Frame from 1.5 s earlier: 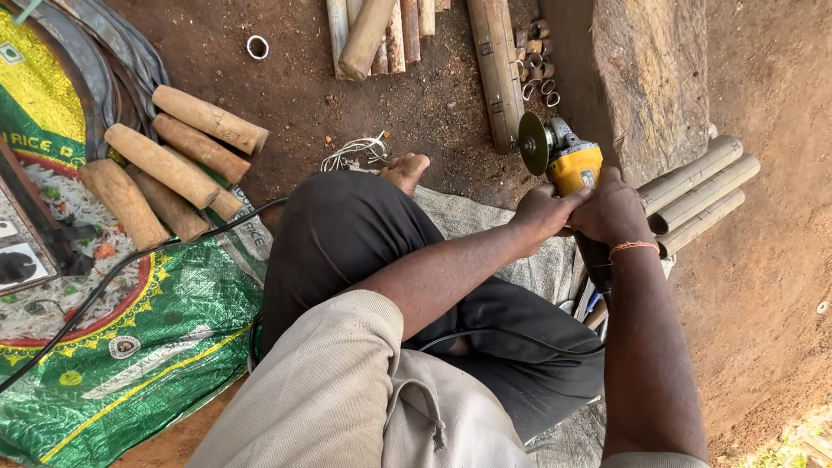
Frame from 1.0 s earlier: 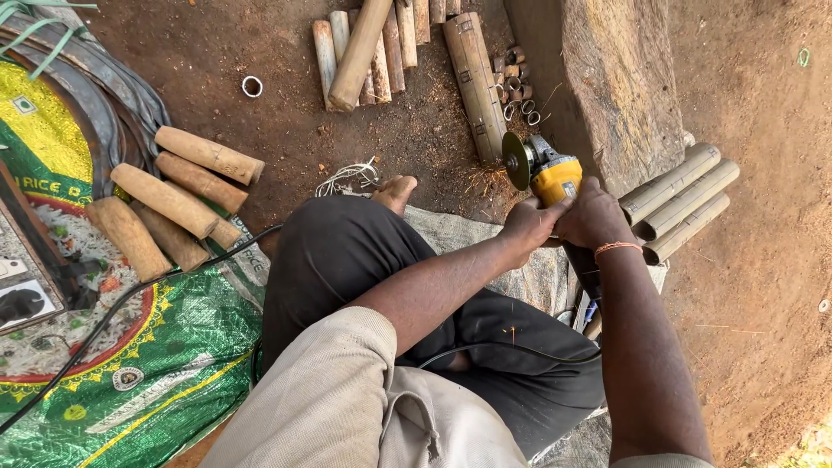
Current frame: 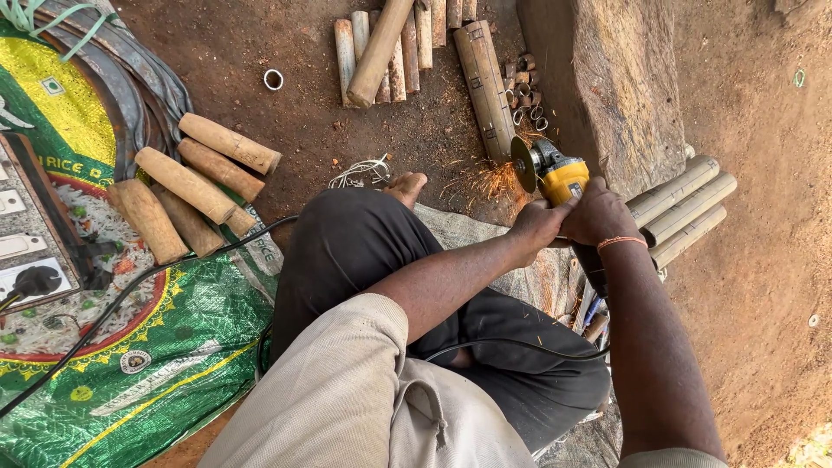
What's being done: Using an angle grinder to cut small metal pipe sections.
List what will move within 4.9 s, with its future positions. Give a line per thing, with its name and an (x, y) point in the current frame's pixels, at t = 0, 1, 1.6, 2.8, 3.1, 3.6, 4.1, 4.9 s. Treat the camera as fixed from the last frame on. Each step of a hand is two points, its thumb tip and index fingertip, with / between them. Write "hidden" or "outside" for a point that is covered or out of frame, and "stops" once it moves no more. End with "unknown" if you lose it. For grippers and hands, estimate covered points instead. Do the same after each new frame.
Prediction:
yellow angle grinder: (567, 186) (578, 184) (567, 184) (570, 186) (567, 184) (568, 181) (582, 172) (582, 79)
left hand: (572, 201)/(571, 210) (584, 202)/(580, 212) (574, 198)/(577, 216) (575, 197)/(577, 216) (574, 195)/(578, 216) (574, 194)/(579, 216) (585, 187)/(584, 200) (594, 95)/(589, 110)
right hand: (558, 228)/(600, 194) (573, 220)/(603, 197) (568, 219)/(604, 191) (572, 220)/(602, 194) (570, 218)/(602, 190) (568, 220)/(601, 189) (577, 212)/(601, 187) (584, 135)/(606, 104)

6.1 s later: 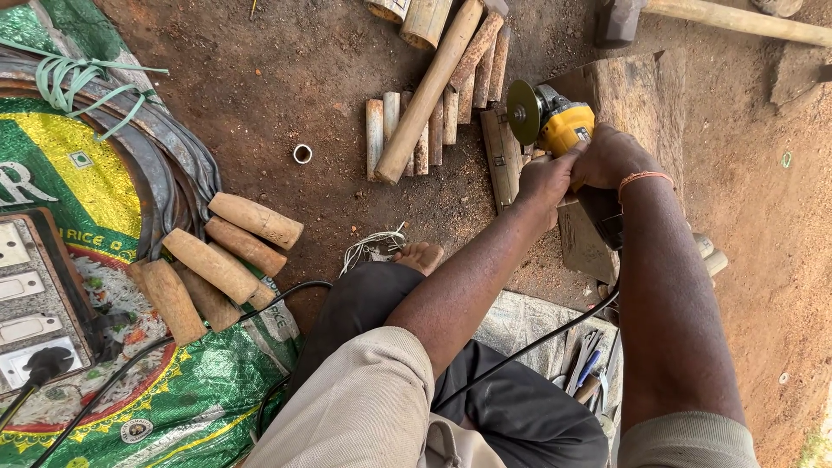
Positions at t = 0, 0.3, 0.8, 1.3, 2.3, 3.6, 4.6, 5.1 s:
yellow angle grinder: (568, 134) (567, 133) (564, 131) (569, 130) (568, 128) (567, 128) (569, 128) (598, 114)
left hand: (582, 145)/(572, 163) (580, 145)/(571, 162) (578, 144)/(569, 160) (579, 143)/(571, 162) (578, 142)/(577, 165) (577, 140)/(580, 162) (574, 144)/(581, 165) (606, 133)/(594, 140)
right hand: (569, 185)/(596, 150) (565, 191)/(597, 150) (570, 183)/(595, 147) (572, 181)/(599, 146) (569, 180)/(597, 145) (568, 180)/(594, 146) (568, 180)/(588, 151) (587, 160)/(627, 123)

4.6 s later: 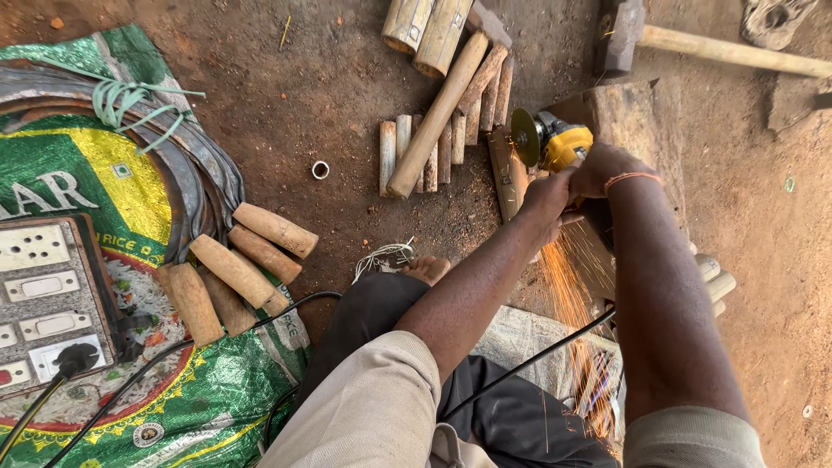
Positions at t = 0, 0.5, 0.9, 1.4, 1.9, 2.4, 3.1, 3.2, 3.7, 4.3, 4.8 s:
yellow angle grinder: (569, 149) (596, 135) (576, 145) (573, 144) (574, 144) (569, 143) (579, 142) stops
left hand: (575, 164)/(583, 185) (604, 153)/(594, 160) (586, 161)/(583, 176) (583, 160)/(581, 174) (582, 158)/(584, 173) (577, 155)/(586, 172) (590, 157)/(590, 172) (589, 158)/(588, 173) stops
right hand: (570, 199)/(589, 171) (587, 178)/(625, 144) (581, 187)/(610, 160) (577, 188)/(603, 161) (576, 185)/(611, 156) (573, 177)/(597, 160) (590, 183)/(609, 161) (591, 182)/(608, 163) (588, 183)/(606, 165) (582, 181)/(599, 174) (577, 184)/(595, 171)

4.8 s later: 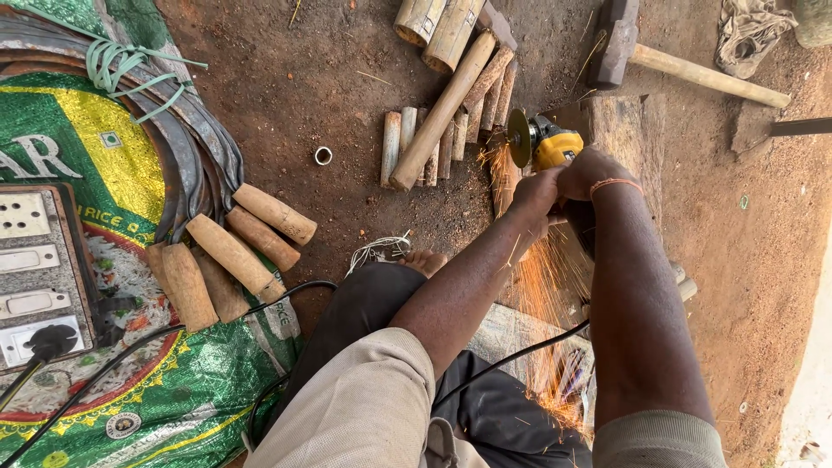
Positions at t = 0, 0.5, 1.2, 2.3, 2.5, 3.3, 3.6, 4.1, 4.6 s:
yellow angle grinder: (560, 152) (556, 154) (554, 158) (554, 162) (552, 161) (691, 409) outside outside outside
left hand: (565, 167)/(569, 179) (560, 171)/(565, 182) (556, 172)/(565, 184) (562, 176)/(558, 191) (560, 176)/(555, 192) (683, 435)/(675, 366) (509, 399)/(483, 358) outside outside
right hand: (559, 191)/(574, 181) (555, 187)/(572, 176) (554, 190)/(572, 182) (553, 206)/(578, 183) (552, 201)/(570, 188) (667, 405)/(655, 373) outside outside outside

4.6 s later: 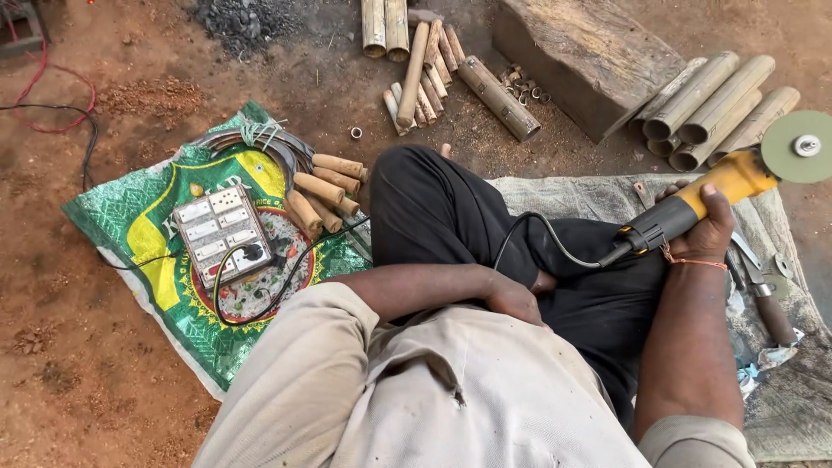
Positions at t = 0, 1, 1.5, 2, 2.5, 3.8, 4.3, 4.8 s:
yellow angle grinder: (722, 190) (687, 142) (690, 142) (680, 145) (638, 102) (527, 84) stops
left hand: (540, 327)/(537, 334) (523, 130)/(527, 119) (516, 124)/(536, 119) (516, 128)/(529, 120) (611, 138)/(594, 142) (529, 81)/(541, 98) stops
right hand: (711, 184)/(690, 178) (679, 149)/(668, 145) (680, 147)/(670, 145) (671, 152)/(660, 148) (624, 111)/(623, 103) (540, 106)/(548, 79) stops

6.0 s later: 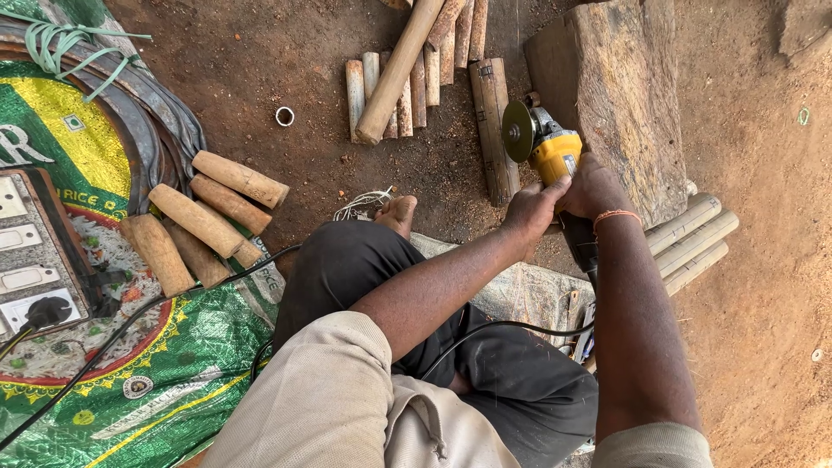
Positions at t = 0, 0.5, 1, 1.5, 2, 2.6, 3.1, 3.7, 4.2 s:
left hand: (564, 181)/(561, 192) (564, 181)/(562, 193) (559, 175)/(559, 180) (562, 174)/(561, 182) (591, 183)/(578, 185) (584, 178)/(573, 186) stops
right hand: (554, 210)/(584, 173) (555, 207)/(585, 175) (559, 192)/(588, 163) (556, 200)/(589, 167) (561, 199)/(590, 170) (564, 197)/(589, 164) stops

